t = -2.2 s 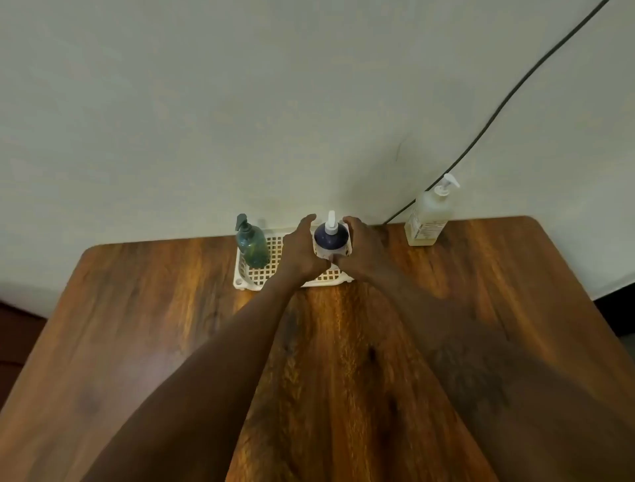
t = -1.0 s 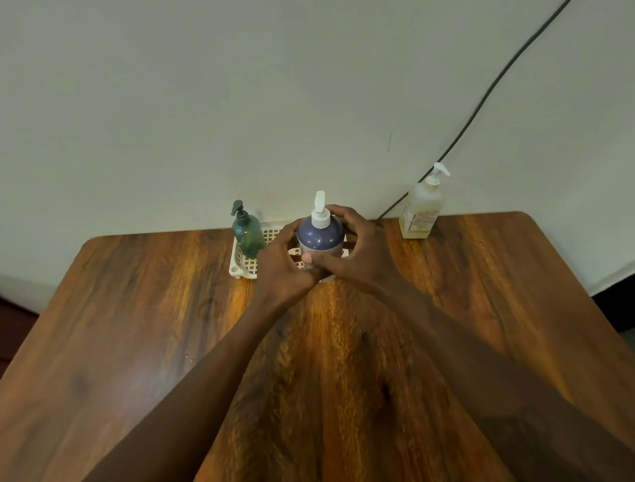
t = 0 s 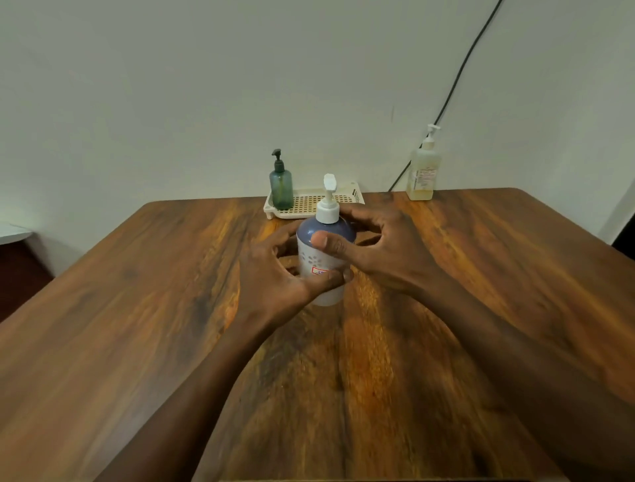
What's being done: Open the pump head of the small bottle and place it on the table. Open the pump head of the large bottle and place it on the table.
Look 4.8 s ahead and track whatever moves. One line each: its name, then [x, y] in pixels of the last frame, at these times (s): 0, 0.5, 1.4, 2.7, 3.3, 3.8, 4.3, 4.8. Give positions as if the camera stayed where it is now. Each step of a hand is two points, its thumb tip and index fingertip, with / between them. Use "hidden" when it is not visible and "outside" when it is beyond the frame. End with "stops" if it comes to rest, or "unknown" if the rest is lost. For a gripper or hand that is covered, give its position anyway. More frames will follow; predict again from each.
small purple and white bottle: [325, 258] [336, 273] [297, 288] [293, 307] [276, 304] [273, 307] [273, 308] [282, 309]
white pump head with short tube: [328, 206] [341, 210] [300, 232] [310, 219] [334, 205] [320, 314] stops
left hand: [346, 271]/[313, 220] [359, 284]/[334, 232] [312, 299]/[295, 249] [302, 317]/[290, 270] [280, 314]/[269, 277] [293, 322]/[265, 260] [292, 320]/[259, 254] [299, 262]/[260, 198]
right hand: [320, 240]/[321, 205] [322, 220]/[330, 213] [298, 253]/[299, 203] [312, 233]/[305, 195] [334, 226]/[329, 200] [337, 318]/[308, 321] [338, 322]/[309, 315] [323, 291]/[322, 242]

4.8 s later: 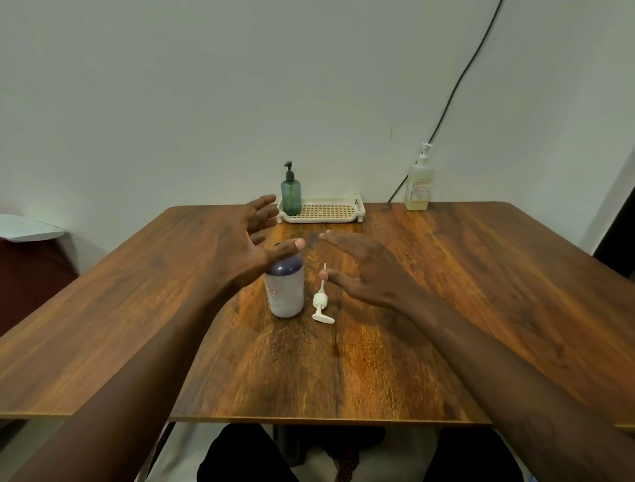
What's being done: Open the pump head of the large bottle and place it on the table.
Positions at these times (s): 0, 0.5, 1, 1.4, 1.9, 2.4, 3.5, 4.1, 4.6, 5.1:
large translucent rectangular bottle: [419, 187] [419, 187] [419, 187] [419, 186] [418, 193] [411, 204] [380, 265] [362, 269] stops
white pump head with cream collar and long tube: [424, 156] [424, 156] [424, 156] [423, 157] [423, 160] [415, 157] [384, 207] [364, 218] [368, 218] [371, 218]
left hand: [305, 243]/[275, 195] [401, 186]/[376, 146] [429, 182]/[409, 165] [419, 184]/[408, 174] [416, 193]/[407, 182] [414, 195]/[403, 184] [386, 261]/[368, 230] [368, 266]/[352, 236] [368, 268]/[354, 235] [370, 266]/[358, 228]
right hand: [323, 273]/[323, 234] [382, 213]/[401, 176] [425, 188]/[443, 174] [417, 185]/[431, 178] [414, 187]/[422, 184] [413, 202]/[417, 191] [375, 216]/[374, 207] [359, 235]/[362, 198] [366, 228]/[370, 184] [378, 228]/[371, 195]

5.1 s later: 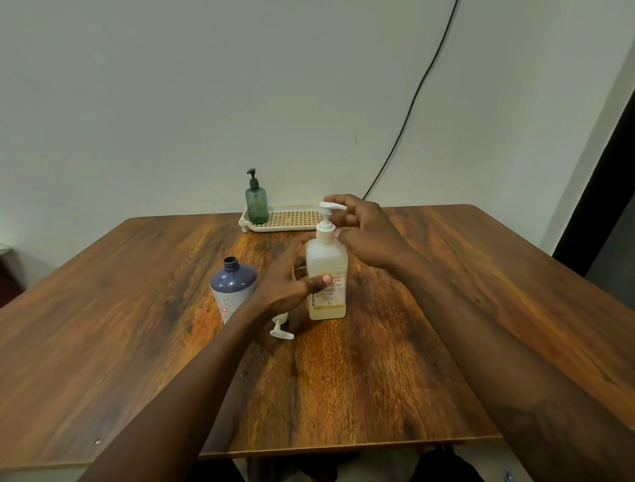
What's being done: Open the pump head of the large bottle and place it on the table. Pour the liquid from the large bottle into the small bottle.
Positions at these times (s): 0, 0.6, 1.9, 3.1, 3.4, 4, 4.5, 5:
small purple and white bottle: [233, 289] [233, 289] [233, 289] [233, 289] [236, 299] [249, 261] [248, 263] [251, 269]
large translucent rectangular bottle: [326, 278] [326, 279] [327, 280] [325, 279] [325, 278] [303, 233] [292, 231] [291, 229]
white pump head with cream collar and long tube: [325, 227] [325, 214] [364, 297] [362, 306] stops
left hand: [329, 276]/[316, 236] [341, 265]/[326, 237] [334, 272]/[313, 226] [256, 289]/[221, 242] [255, 302]/[232, 257] [266, 268]/[237, 238] [267, 269]/[236, 236] [270, 272]/[240, 240]
right hand: [335, 236]/[327, 202] [319, 219]/[325, 214] [368, 302]/[355, 294] [305, 286]/[327, 235] [306, 280]/[327, 243] [282, 251]/[308, 205] [276, 249]/[294, 207] [280, 248]/[292, 203]

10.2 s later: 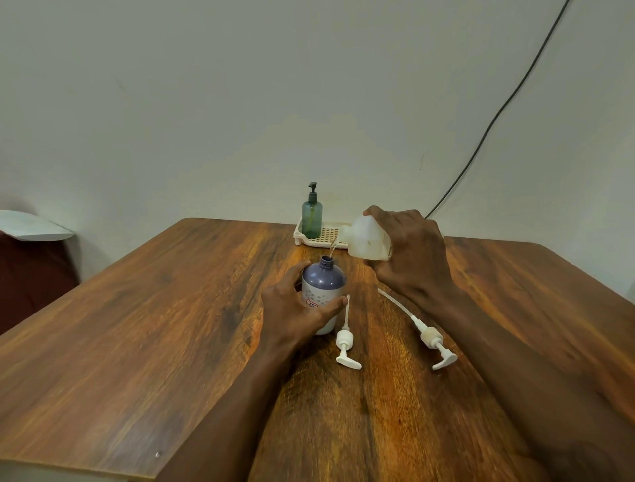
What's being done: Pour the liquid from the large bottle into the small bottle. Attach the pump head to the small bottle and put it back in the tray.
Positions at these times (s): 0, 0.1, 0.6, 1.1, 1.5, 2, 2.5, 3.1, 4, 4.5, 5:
small purple and white bottle: [323, 293] [324, 293] [324, 293] [323, 293] [323, 293] [323, 293] [322, 293] [323, 293] [321, 295] [316, 298] [271, 319]
large translucent rectangular bottle: [372, 240] [372, 239] [372, 239] [372, 239] [371, 239] [371, 239] [371, 240] [369, 244] [396, 296] [410, 310] [410, 310]
left hand: [344, 299]/[314, 262] [343, 298]/[313, 261] [344, 298]/[313, 262] [344, 299]/[313, 261] [344, 299]/[314, 261] [343, 299]/[313, 261] [343, 300]/[313, 261] [344, 299]/[313, 261] [345, 300]/[313, 260] [338, 305]/[302, 262] [295, 326]/[262, 280]
right hand: [365, 261]/[375, 213] [366, 261]/[374, 213] [368, 261]/[374, 212] [368, 261]/[373, 212] [368, 261]/[372, 211] [368, 261]/[372, 212] [368, 262]/[371, 213] [364, 268]/[368, 218] [374, 295]/[391, 248] [360, 291]/[373, 231] [348, 354]/[316, 339]

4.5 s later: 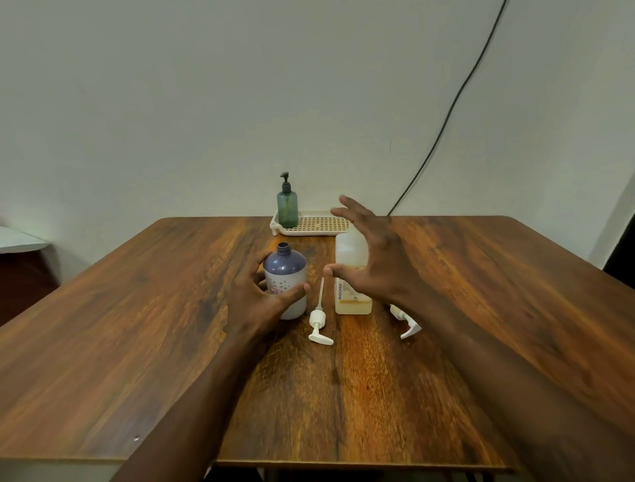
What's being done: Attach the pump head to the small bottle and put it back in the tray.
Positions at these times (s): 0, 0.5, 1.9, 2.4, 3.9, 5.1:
small purple and white bottle: [286, 281] [240, 303] [287, 281] [302, 266] [316, 269] [325, 260]
white pump head with short tube: [317, 320] [313, 326] [302, 207] [303, 205] [322, 209] [329, 203]
left hand: [307, 286]/[271, 248] [263, 309]/[228, 267] [310, 287]/[274, 240] [327, 262]/[295, 224] [343, 268]/[311, 227] [351, 259]/[320, 212]
right hand: [325, 270]/[334, 211] [321, 332]/[290, 321] [298, 219]/[293, 192] [306, 218]/[297, 197] [296, 213]/[334, 192] [336, 170]/[323, 173]

